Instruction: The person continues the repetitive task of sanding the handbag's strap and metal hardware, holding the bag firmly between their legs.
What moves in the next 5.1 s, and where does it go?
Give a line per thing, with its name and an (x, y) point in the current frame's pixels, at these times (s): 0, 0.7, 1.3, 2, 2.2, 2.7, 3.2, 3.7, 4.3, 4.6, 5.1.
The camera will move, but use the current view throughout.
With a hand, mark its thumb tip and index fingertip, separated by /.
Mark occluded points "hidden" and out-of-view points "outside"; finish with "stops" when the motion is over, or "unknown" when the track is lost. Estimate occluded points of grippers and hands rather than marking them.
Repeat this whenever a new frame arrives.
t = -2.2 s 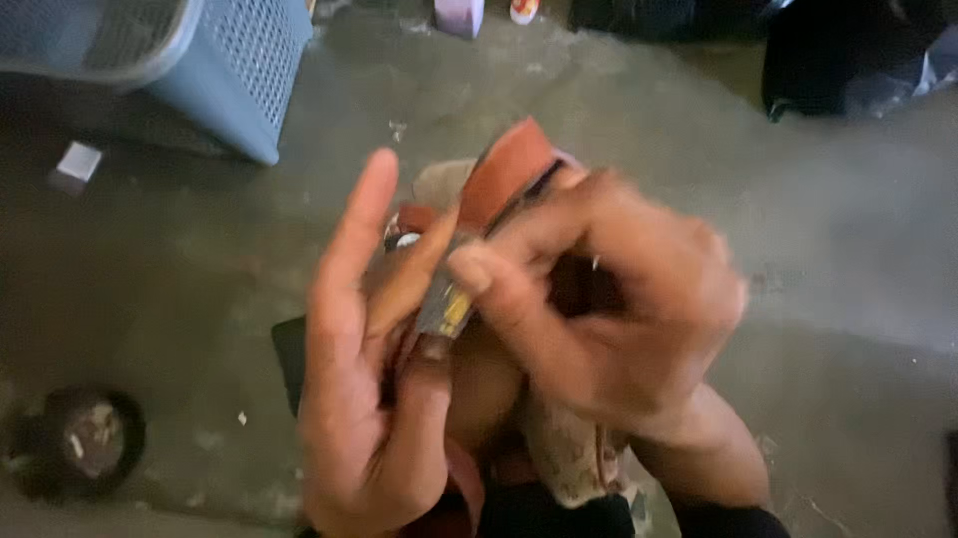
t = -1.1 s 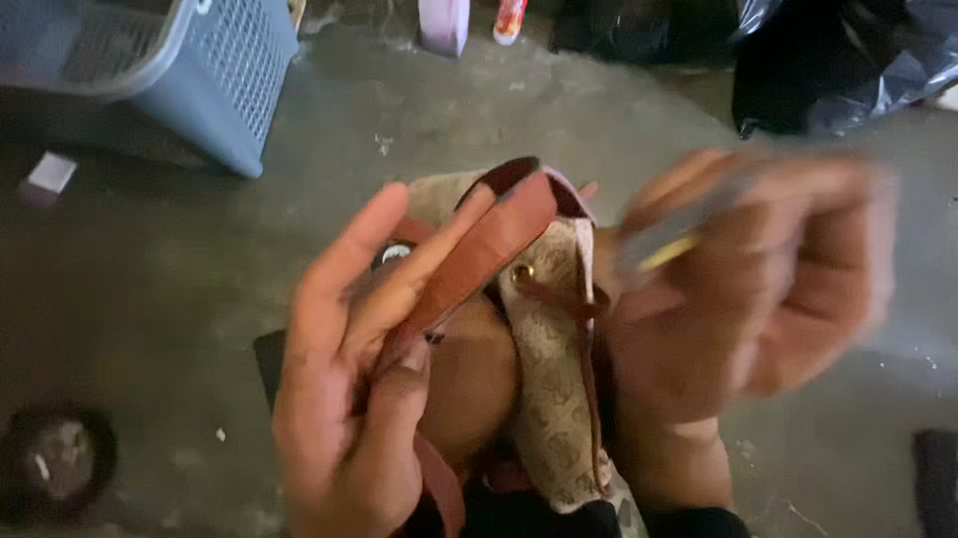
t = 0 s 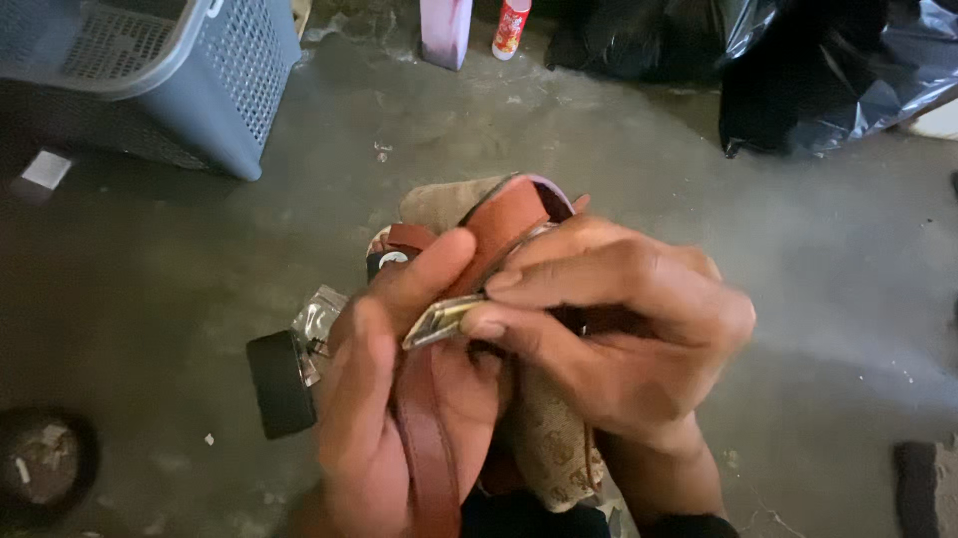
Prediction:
folded gray sandpaper: (443, 320) (527, 244) hidden hidden hidden (532, 237) (515, 262) (528, 240) (454, 222) (501, 156) (512, 161)
beige handbag with brown leather strap: (542, 389) (552, 361) (573, 345) (695, 441) (647, 404) (601, 361) (558, 373) (588, 353) (569, 342) (571, 308) (590, 312)
left hand: (374, 325)/(457, 245) (377, 312)/(399, 229) (493, 235)/(440, 203) (531, 261)/(513, 305) (453, 187)/(497, 269) (539, 152)/(581, 205) (485, 186)/(536, 238) (480, 186)/(498, 231) (453, 166)/(479, 224) (492, 99)/(530, 170) (511, 144)/(552, 205)
right hand: (463, 312)/(514, 295) (553, 267)/(517, 225) (487, 256)/(537, 244) (619, 124)/(645, 233) (590, 153)/(653, 192) (561, 221)/(589, 231) (535, 269)/(544, 262) (536, 253)/(564, 209) (455, 248)/(450, 240) (479, 229)/(474, 227) (546, 195)/(528, 199)

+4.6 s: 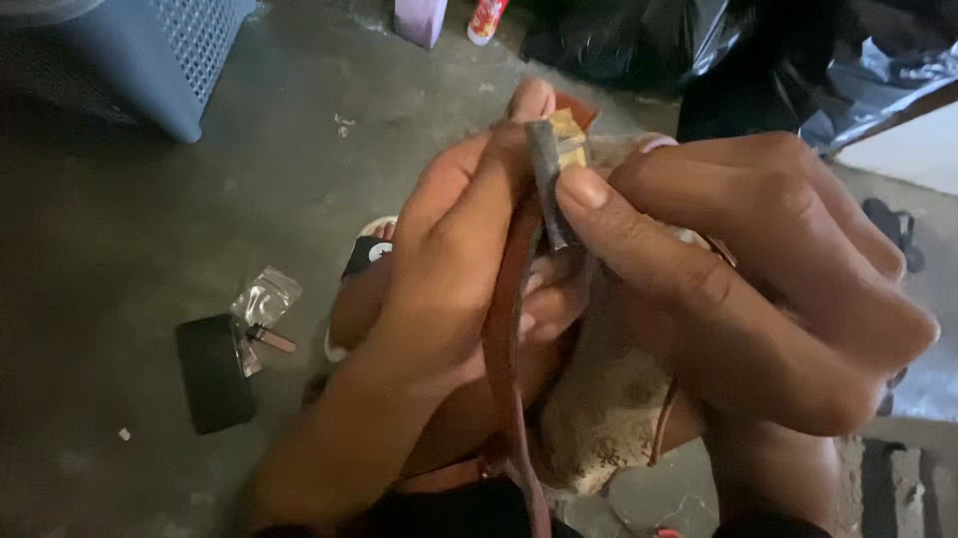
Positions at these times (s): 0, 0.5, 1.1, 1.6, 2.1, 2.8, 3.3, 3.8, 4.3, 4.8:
folded gray sandpaper: (555, 167) (555, 173) (521, 315) (546, 181) (468, 316) (471, 318) (490, 332) (516, 351) (794, 108) (783, 227)
beige handbag with brown leather strap: (602, 336) (622, 341) (654, 313) (639, 364) (646, 321) (658, 331) (665, 270) (667, 301) (656, 318) (659, 319)
left hand: (531, 100)/(562, 182) (551, 153)/(581, 221) (542, 174)/(576, 231) (538, 198)/(589, 249) (505, 190)/(507, 251) (534, 185)/(565, 286) (525, 182)/(549, 268) (533, 156)/(555, 260) (554, 210)/(548, 309) (554, 202)/(544, 280)
right hand: (520, 248)/(517, 246) (586, 213)/(571, 216) (583, 241)/(567, 241) (637, 262)/(723, 210) (625, 283)/(691, 203) (694, 243)/(763, 206) unknown

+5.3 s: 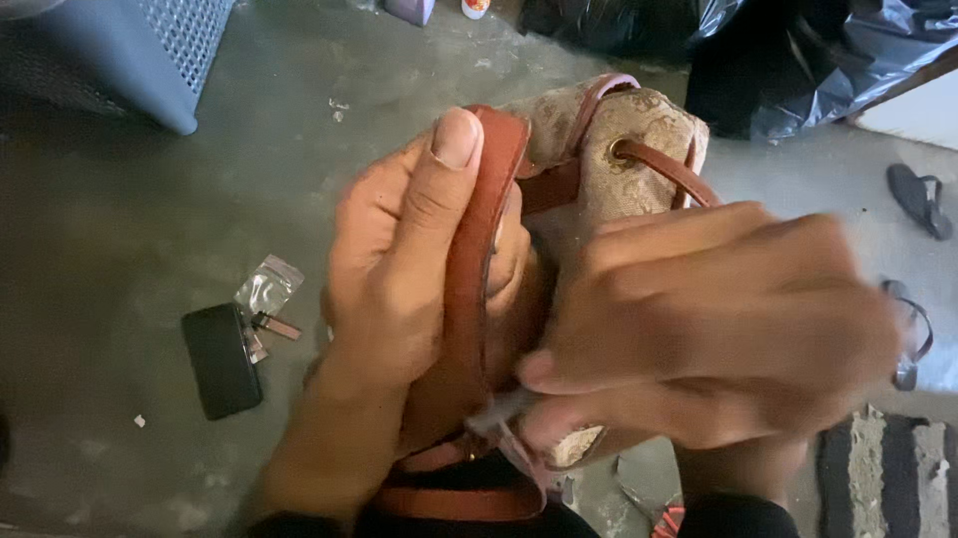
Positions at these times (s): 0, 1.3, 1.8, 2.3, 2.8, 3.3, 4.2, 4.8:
folded gray sandpaper: (501, 409) (490, 263) (451, 399) (485, 295) (463, 389) (633, 226) (598, 276) (544, 370)
beige handbag with brown leather strap: (606, 217) (622, 214) (636, 235) (615, 231) (626, 226) (631, 283) (642, 286) (590, 258)
left hand: (463, 130)/(473, 229) (515, 147)/(486, 257) (510, 152)/(493, 268) (488, 161)/(484, 271) (483, 166)/(498, 296) (434, 166)/(473, 273) (445, 173)/(517, 249) (439, 169)/(460, 281)
right hand: (519, 406)/(553, 382) (751, 249)/(768, 227) (684, 275)/(706, 291) (546, 280)/(587, 301) (610, 341)/(587, 318) (712, 230)/(712, 225) (611, 282)/(660, 273) (591, 321)/(549, 316)

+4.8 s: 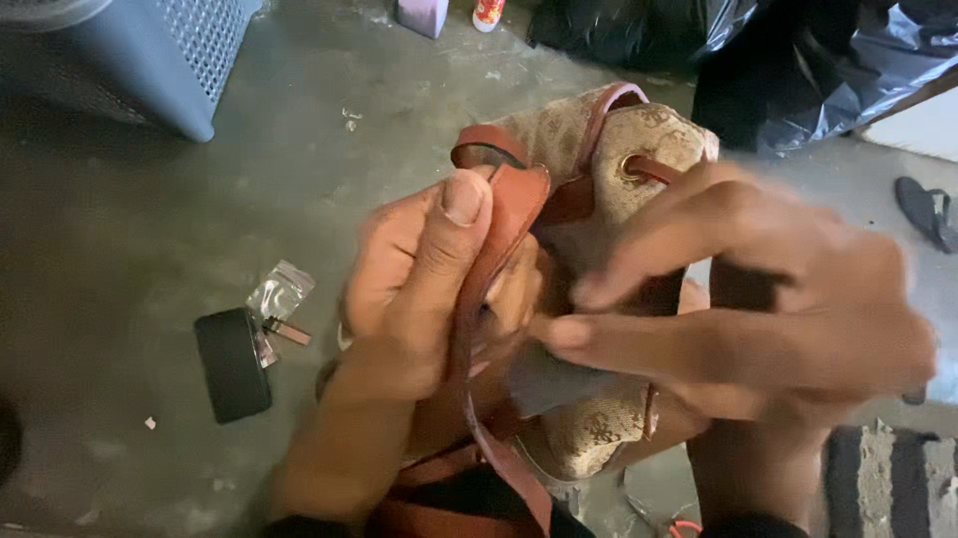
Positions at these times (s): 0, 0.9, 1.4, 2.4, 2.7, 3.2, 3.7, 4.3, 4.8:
folded gray sandpaper: (566, 374) (645, 328) (516, 295) (495, 307) (527, 261) (529, 267) (596, 168) (596, 166) (563, 263)
beige handbag with brown leather strap: (611, 269) (616, 285) (661, 243) (650, 219) (634, 278) (652, 264) (658, 326) (651, 336) (655, 274)
left hand: (473, 185)/(486, 289) (500, 177)/(521, 239) (482, 153)/(514, 225) (495, 178)/(503, 250) (479, 169)/(517, 236) (480, 175)/(505, 240) (498, 200)/(519, 254) (495, 196)/(498, 266) (509, 202)/(493, 269)
right hand: (611, 329)/(570, 323) (664, 335)/(696, 301) (526, 326)/(489, 319) (504, 329)/(534, 304) (555, 342)/(525, 281) (512, 294)/(530, 287) (547, 240)/(577, 241) (543, 256)/(585, 240) (554, 288)/(563, 273)

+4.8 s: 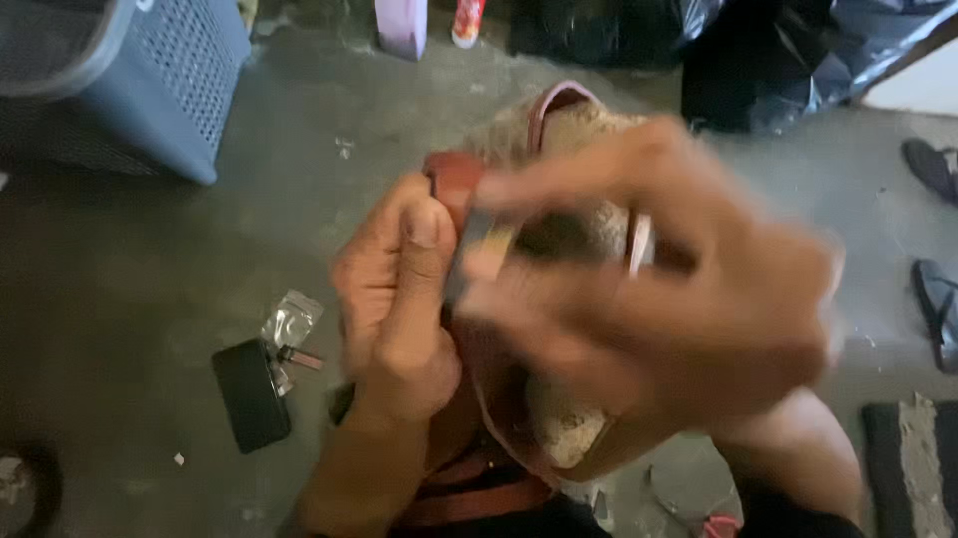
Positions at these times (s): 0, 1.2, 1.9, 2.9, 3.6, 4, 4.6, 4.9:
folded gray sandpaper: (476, 251) (471, 241) (554, 104) (431, 208) (628, 268) (706, 197) (695, 208) (702, 174)
beige handbag with brown leather strap: (576, 254) (566, 243) (567, 273) (538, 298) (599, 238) (613, 254) (642, 292) (703, 285)
left hand: (428, 201)/(430, 266) (418, 210)/(429, 276) (418, 211)/(436, 271) (303, 344)/(308, 258) (558, 399)/(529, 228) (610, 354)/(591, 140) (621, 246)/(650, 134) (590, 245)/(692, 129)
right hand: (470, 275)/(479, 261) (455, 286)/(468, 278) (570, 100)/(595, 86) (438, 243)/(442, 212) (642, 305)/(646, 274) (735, 231)/(722, 193) (678, 263)/(709, 232) (640, 226)/(702, 204)

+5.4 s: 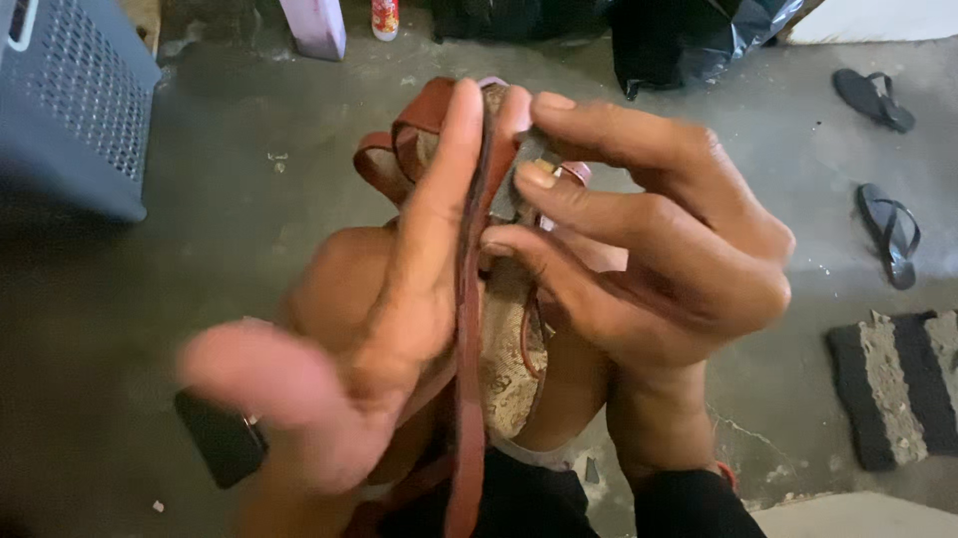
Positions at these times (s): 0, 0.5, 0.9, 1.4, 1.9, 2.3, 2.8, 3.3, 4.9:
folded gray sandpaper: (527, 172) (641, 184) (654, 224) (522, 267) (431, 321) (514, 241) (433, 295) (417, 313) (420, 309)
beige handbag with brown leather strap: (506, 291) (514, 293) (521, 281) (479, 270) (482, 249) (472, 275) (474, 238) (464, 242) (483, 248)
left hand: (223, 377)/(486, 109) (496, 243)/(519, 107) (442, 256)/(491, 144) (386, 195)/(426, 193) (410, 205)/(457, 116) (418, 221)/(457, 134) (414, 207)/(455, 115) (398, 219)/(464, 137) (422, 218)/(443, 142)
right hand: (482, 230)/(539, 196) (577, 249)/(658, 210) (635, 301)/(692, 216) (516, 323)/(548, 262) (429, 348)/(439, 327) (520, 305)/(543, 267) (457, 354)/(454, 315) (402, 337)/(433, 363) (514, 298)/(534, 327)

